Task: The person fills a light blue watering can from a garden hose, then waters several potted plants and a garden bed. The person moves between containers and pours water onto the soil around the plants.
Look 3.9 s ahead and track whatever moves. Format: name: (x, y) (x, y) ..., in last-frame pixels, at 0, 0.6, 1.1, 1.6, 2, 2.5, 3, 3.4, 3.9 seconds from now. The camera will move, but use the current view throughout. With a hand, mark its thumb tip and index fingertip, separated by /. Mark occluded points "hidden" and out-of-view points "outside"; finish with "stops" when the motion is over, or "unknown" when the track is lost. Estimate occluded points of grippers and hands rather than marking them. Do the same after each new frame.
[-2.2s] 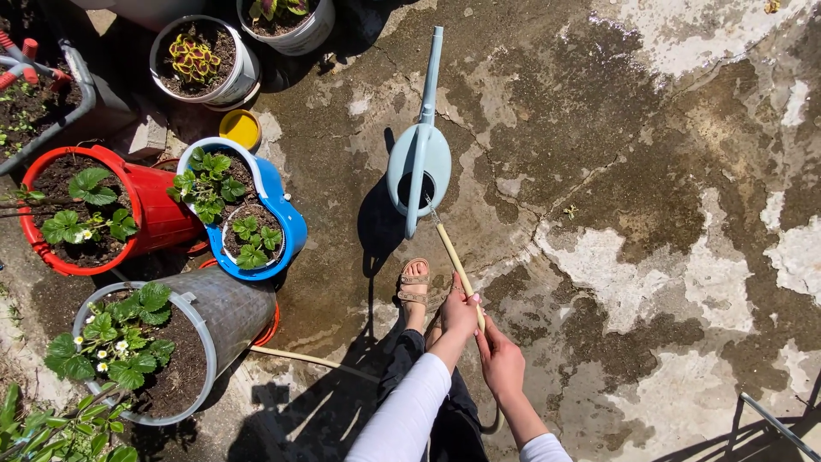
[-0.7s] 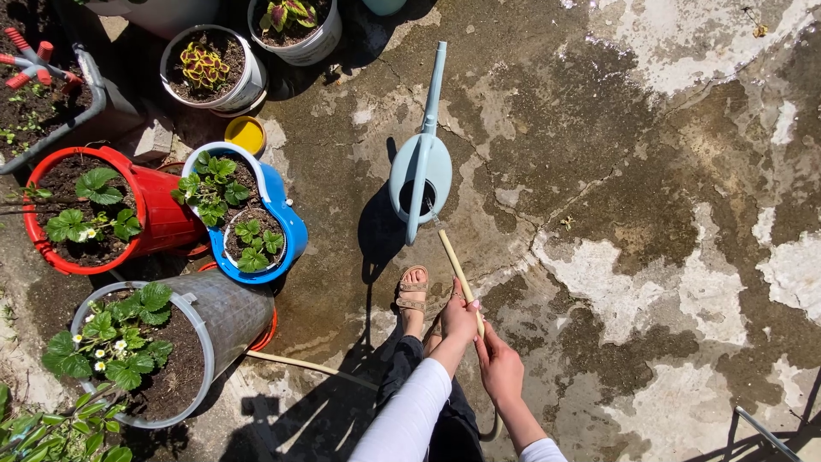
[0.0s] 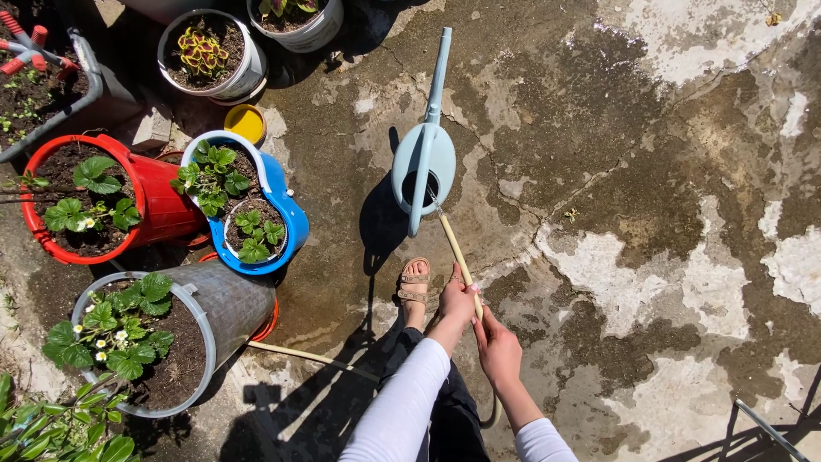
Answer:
beige garden hose: (476, 302) (466, 287) (434, 273) (413, 252) (423, 263) (442, 268) (458, 286) (455, 306) (458, 288)
left hand: (474, 283)/(456, 263) (465, 270)/(450, 251) (440, 259)/(433, 239) (423, 240)/(422, 220) (435, 250)/(427, 232) (447, 248)/(435, 231) (454, 253)/(441, 234) (450, 267)/(439, 247) (457, 274)/(444, 266)
right hand: (474, 322)/(481, 307) (461, 304)/(468, 293) (424, 283)/(433, 275) (404, 255)/(413, 253) (415, 265)/(424, 265) (436, 270)/(444, 269) (457, 295)/(458, 283) (450, 244)/(453, 232) (432, 233)/(434, 219)

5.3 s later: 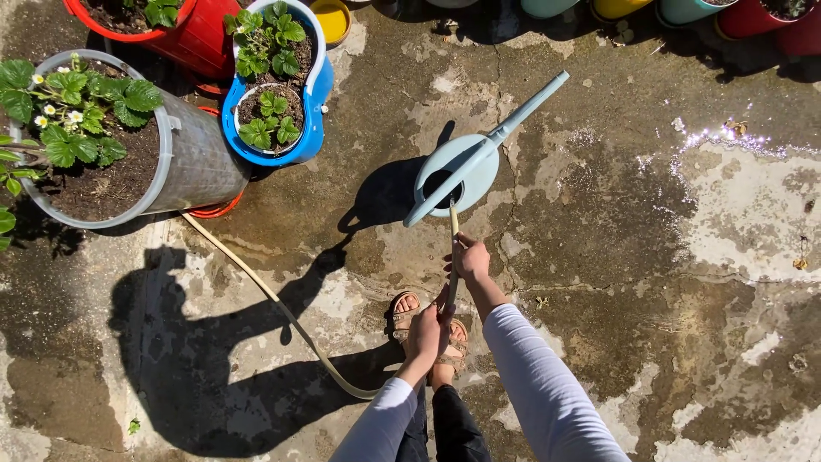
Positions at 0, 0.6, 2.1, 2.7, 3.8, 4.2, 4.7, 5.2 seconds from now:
beige garden hose: (450, 295) (447, 299) (451, 312) stops
left hand: (436, 315)/(444, 323) (429, 315)/(436, 328) (436, 341)/(439, 349) (434, 347)/(440, 352) (448, 342)/(445, 346) stops
right hand: (454, 242)/(459, 235) (458, 251)/(454, 237) (450, 263)/(453, 253) (447, 265)/(451, 254) (452, 267)/(454, 257) stops

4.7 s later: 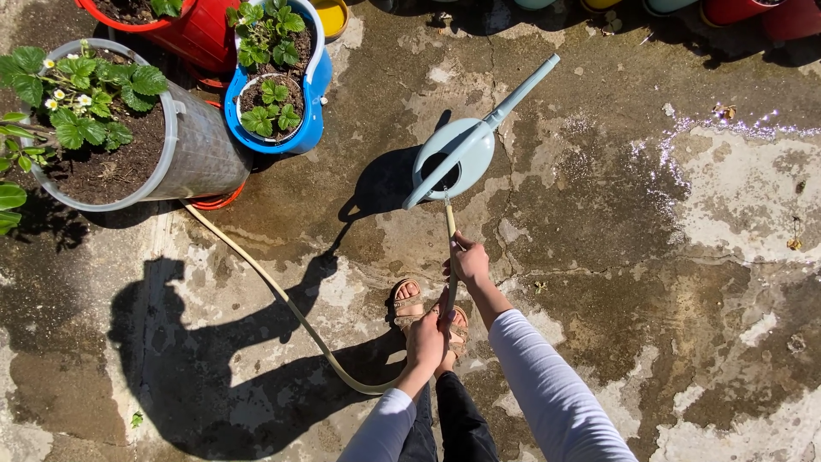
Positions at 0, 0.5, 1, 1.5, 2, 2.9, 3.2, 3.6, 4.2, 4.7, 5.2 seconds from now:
left hand: (447, 317)/(443, 318) (446, 317)/(444, 319) (450, 319)/(446, 317) (449, 320)/(445, 315) (448, 323)/(445, 320) (449, 322)/(447, 326) (452, 324)/(449, 329) (449, 324)/(447, 329) stops

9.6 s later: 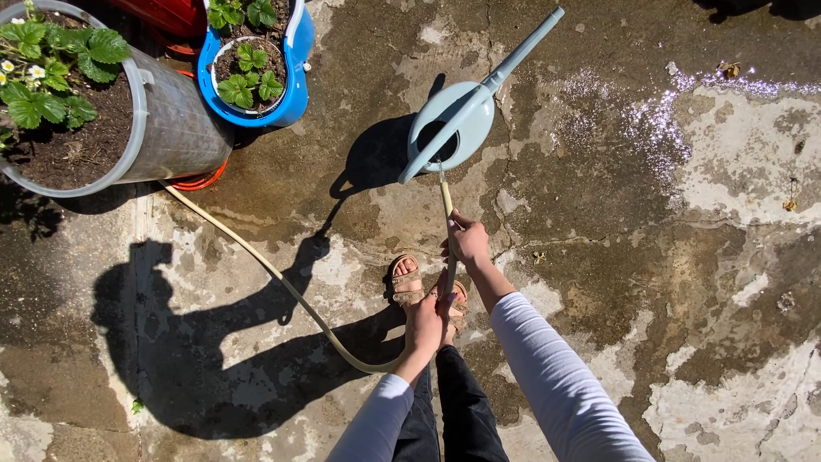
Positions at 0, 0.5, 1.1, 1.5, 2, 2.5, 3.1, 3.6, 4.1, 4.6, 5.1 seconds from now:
beige garden hose: (450, 272) (451, 273) (451, 275) (452, 275) (451, 275) (451, 273) (451, 274) (491, 297) (472, 282) outside outside
left hand: (446, 302)/(444, 299) (445, 302)/(444, 297) (444, 305)/(443, 297) (450, 302)/(449, 303) (450, 301)/(449, 297) (449, 302)/(447, 298) (449, 301)/(446, 290) (470, 303)/(463, 291) (439, 298)/(434, 281) (417, 275)/(413, 260) (379, 227)/(379, 228)
right hand: (450, 225)/(452, 215) (450, 227)/(452, 217) (451, 228)/(453, 219) (452, 226)/(454, 216) (453, 226)/(454, 217) (452, 225)/(454, 216) (451, 226)/(452, 217) (509, 218)/(513, 206) (523, 218)/(529, 208) (454, 188)/(460, 184) (443, 121)/(460, 129)

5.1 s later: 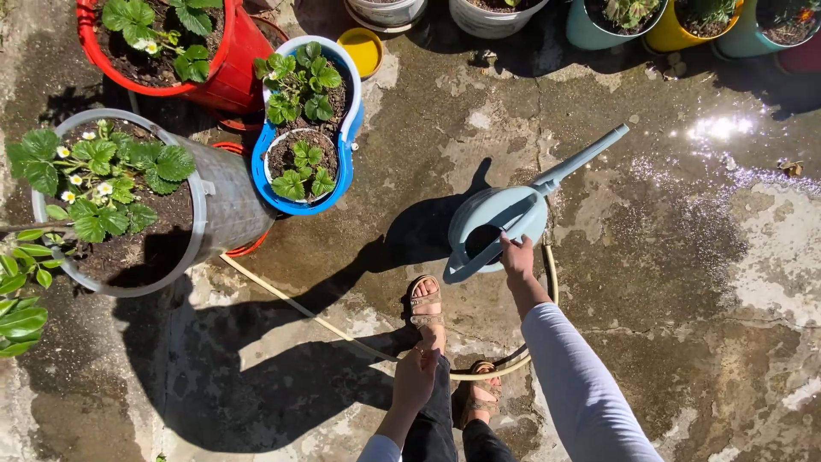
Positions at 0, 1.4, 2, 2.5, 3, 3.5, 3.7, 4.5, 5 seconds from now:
light blue watering can: (503, 221) outside outside outside hidden hidden hidden hidden hidden
left hand: (436, 350)/(434, 347) outside outside outside outside unknown
right hand: (503, 230)/(517, 233) outside unknown

